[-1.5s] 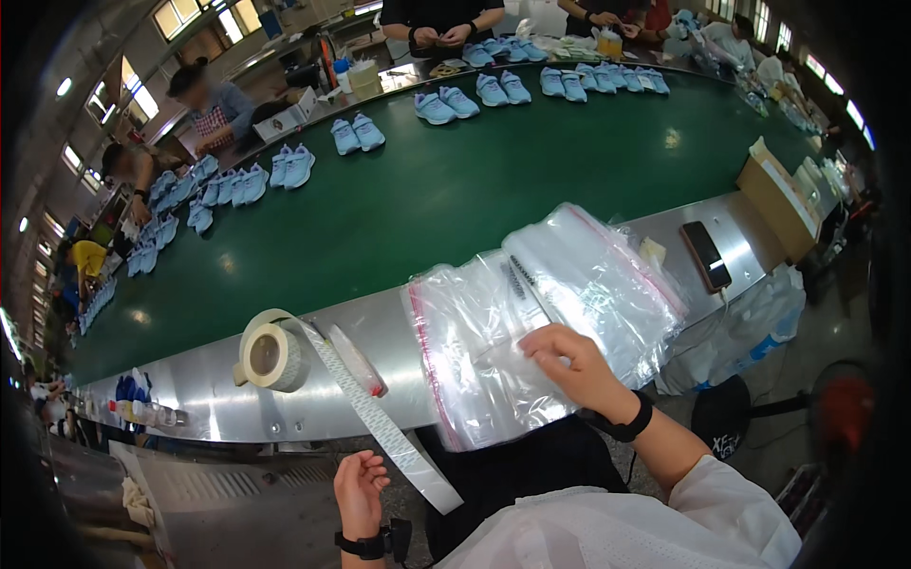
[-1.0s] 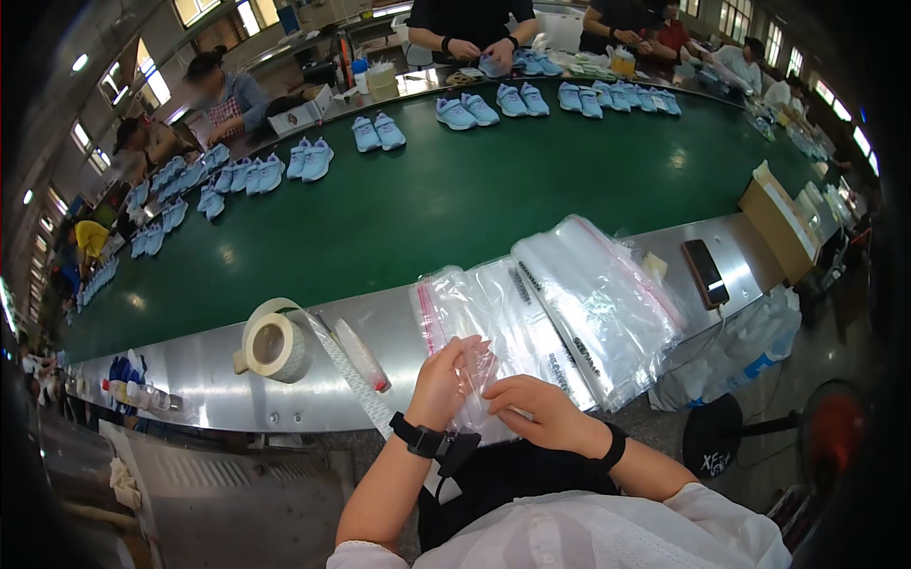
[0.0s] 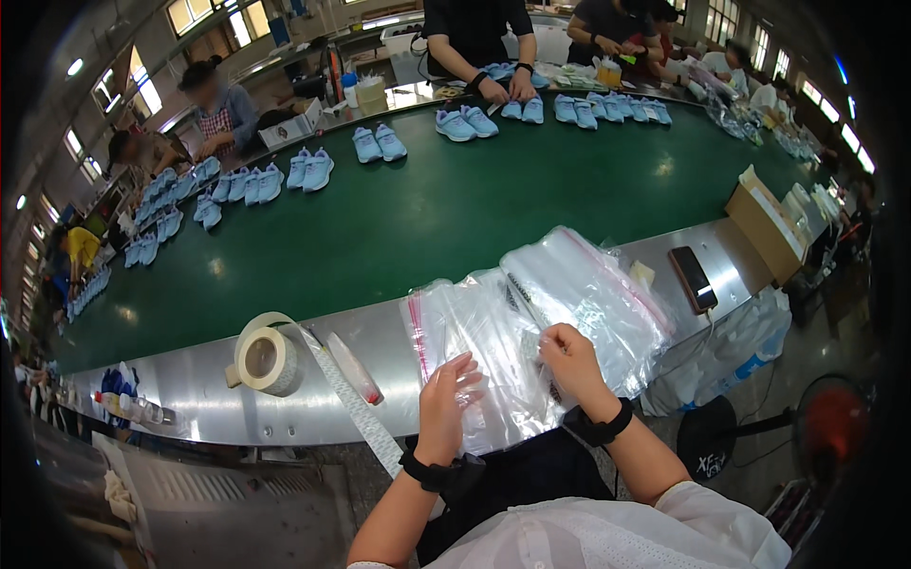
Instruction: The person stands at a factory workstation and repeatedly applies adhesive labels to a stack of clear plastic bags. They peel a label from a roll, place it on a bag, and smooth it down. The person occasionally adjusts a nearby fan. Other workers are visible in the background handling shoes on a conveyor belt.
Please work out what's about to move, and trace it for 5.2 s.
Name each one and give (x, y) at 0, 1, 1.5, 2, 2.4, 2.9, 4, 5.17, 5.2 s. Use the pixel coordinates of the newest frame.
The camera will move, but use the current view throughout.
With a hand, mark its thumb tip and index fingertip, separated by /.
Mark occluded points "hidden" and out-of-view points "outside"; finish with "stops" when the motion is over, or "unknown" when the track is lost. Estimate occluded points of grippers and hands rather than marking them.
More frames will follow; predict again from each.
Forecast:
label roll with trailing strip: (268, 358) (268, 358) (267, 364) (264, 363) (249, 359) (248, 358) (272, 349) hidden hidden
clear plastic bag: (491, 356) (585, 318) (594, 310) stops
clear plastic bag: hidden (487, 360) (487, 360) (487, 360) (487, 360) (487, 360) (482, 353) (480, 345) (487, 340)
left hand: (449, 366)/(466, 355) (341, 472)/(347, 462) (414, 470)/(433, 466) (303, 397)/(318, 389) (346, 439)/(343, 431) (420, 481)/(425, 474) (447, 372)/(466, 365) (435, 352)/(458, 353) (445, 353)/(465, 351)
right hand: (543, 343)/(539, 345) (665, 331)/(658, 333) (464, 469)/(459, 460) (462, 493)/(461, 488) (478, 497)/(477, 491) (430, 483)/(442, 474) (480, 373)/(490, 372) (492, 365)/(488, 365) (497, 362)/(492, 363)

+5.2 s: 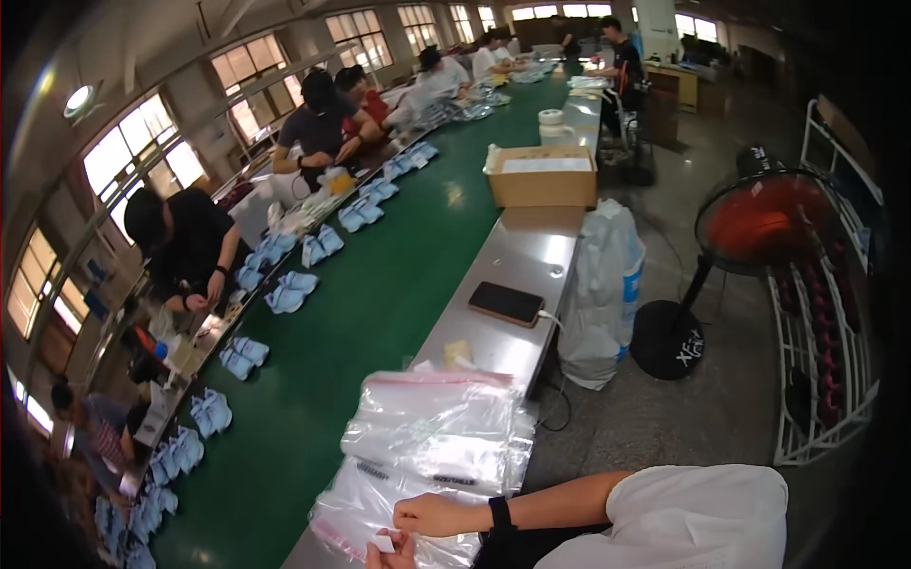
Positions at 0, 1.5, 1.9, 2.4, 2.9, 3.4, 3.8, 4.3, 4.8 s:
clear plastic bag: (387, 508) (445, 412) (453, 408) stops
small white label: hidden hidden hidden outside outside outside outside (427, 554) (422, 565)
left hand: (363, 542)/(376, 530) outside outside outside outside (406, 548)/(404, 527) (415, 540)/(405, 521) (401, 550)/(401, 523) (401, 554)/(399, 529)
right hand: (398, 525)/(399, 526) (476, 458)/(475, 459) outside outside outside (422, 524)/(431, 511) (415, 519)/(427, 507) (415, 513)/(423, 510) (410, 519)/(422, 515)

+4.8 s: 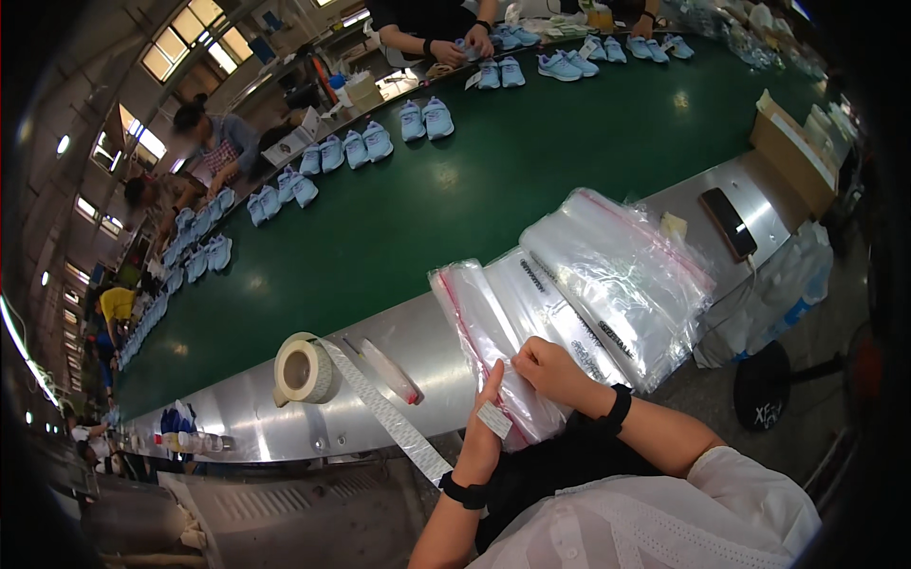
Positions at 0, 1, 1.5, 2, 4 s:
clear plastic bag: (505, 341) (499, 346) (494, 348) (494, 342) (584, 285)
small white label: (494, 418) (459, 400) (445, 394) (455, 357) hidden
left hand: (488, 396)/(498, 366) (464, 381)/(480, 351) (445, 379)/(477, 357) (455, 349)/(484, 332) (383, 463)/(380, 454)
right hand: (514, 362)/(524, 365) (500, 358)/(513, 347) (512, 344)/(513, 350) (509, 353)/(511, 355) (574, 366)/(577, 325)

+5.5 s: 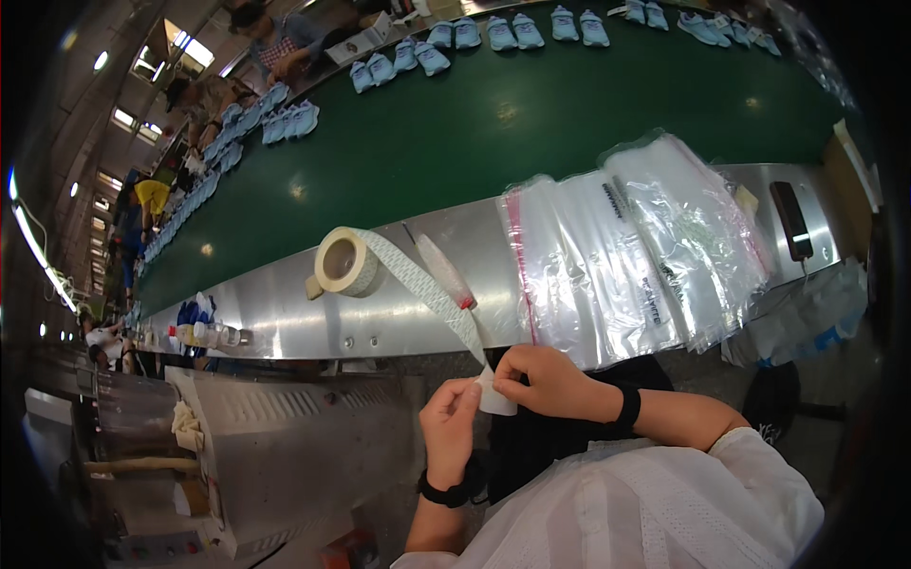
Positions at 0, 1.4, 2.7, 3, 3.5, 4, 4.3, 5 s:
clear plastic bag: (584, 270) (577, 265) (571, 266) (570, 266) (571, 270) (562, 270) (555, 275) (583, 263)
small white label: (484, 388) (550, 312) (525, 335) (525, 339) (546, 301) (533, 281) (512, 289) (571, 270)
left hand: (473, 388)/(479, 383) (536, 313)/(536, 294) (555, 357)/(538, 331) (554, 360)/(539, 332) (520, 300)/(535, 307) (517, 274)/(558, 272) (493, 283)/(548, 285) (560, 257)/(584, 258)
right hand: (500, 384)/(510, 383) (562, 304)/(571, 282) (560, 289)/(577, 279) (574, 284)/(584, 275) (572, 297)/(579, 282) (568, 278)/(571, 276) (584, 271)/(583, 276) (624, 249)/(617, 250)

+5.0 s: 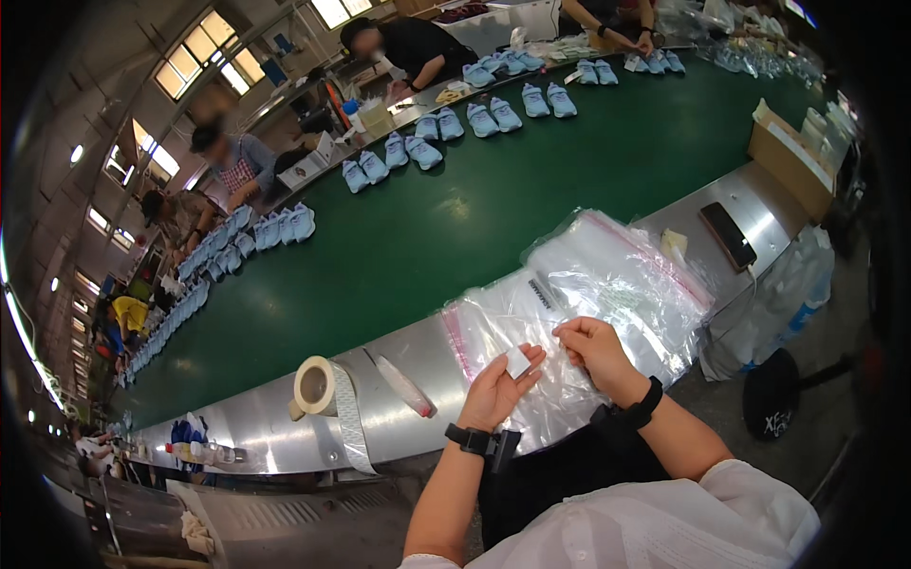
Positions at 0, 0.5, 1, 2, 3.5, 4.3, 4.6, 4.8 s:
clear plastic bag: (527, 353) (519, 350) (597, 286) (625, 297) stops
clear plastic bag: hidden hidden (524, 364) (524, 364) (520, 360) (511, 357) (510, 357) (504, 362)
small white label: hidden hidden hidden hidden (481, 424) (482, 378) (481, 376) (453, 378)
left hand: (504, 353)/(527, 348) (513, 346)/(544, 356) (368, 479)/(376, 472) (418, 465)/(415, 457) (487, 383)/(492, 371) (464, 376)/(491, 364) (464, 378)/(493, 366) (445, 382)/(478, 374)
right hand: (558, 334)/(553, 335) (544, 417)/(533, 373) (643, 295)/(635, 298) (470, 479)/(472, 475) (527, 398)/(532, 398) (520, 366)/(524, 371) (517, 364)/(522, 369) (530, 353)/(530, 362)

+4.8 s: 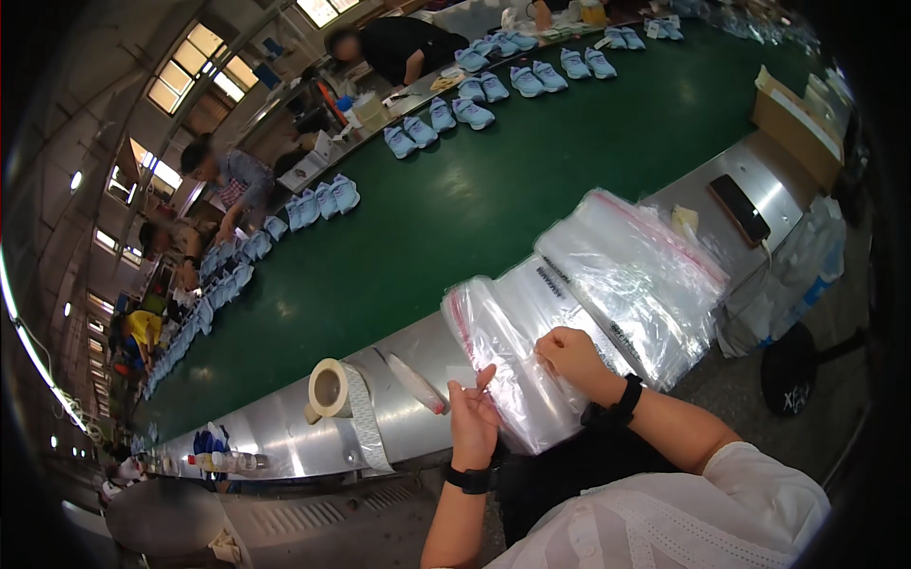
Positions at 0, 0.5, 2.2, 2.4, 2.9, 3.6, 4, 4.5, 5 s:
clear plastic bag: (512, 358) (525, 350) (630, 279) (636, 284) stops
clear plastic bag: hidden hidden (540, 352) (540, 352) (540, 352) (540, 352) (540, 352) (540, 353) (516, 355)
small white label: (463, 377) (514, 356) hidden hidden hidden hidden hidden hidden hidden
small white label: hidden hidden hidden hidden hidden (491, 482) (477, 484) (509, 432) (504, 387)
left hand: (455, 382)/(488, 371) (503, 349)/(528, 339) (409, 469)/(404, 465) (451, 473)/(461, 468) (347, 410)/(362, 398) (491, 492)/(486, 477) (455, 484)/(460, 480) (492, 424)/(504, 406) (485, 388)/(506, 374)
right hand: (539, 347)/(540, 356) (558, 338)/(558, 343) (645, 326)/(638, 330) (518, 455)/(516, 449) (499, 489)/(517, 480) (500, 485)/(504, 482) (503, 482)/(514, 477) (538, 454)/(547, 451) (529, 373)/(539, 377)

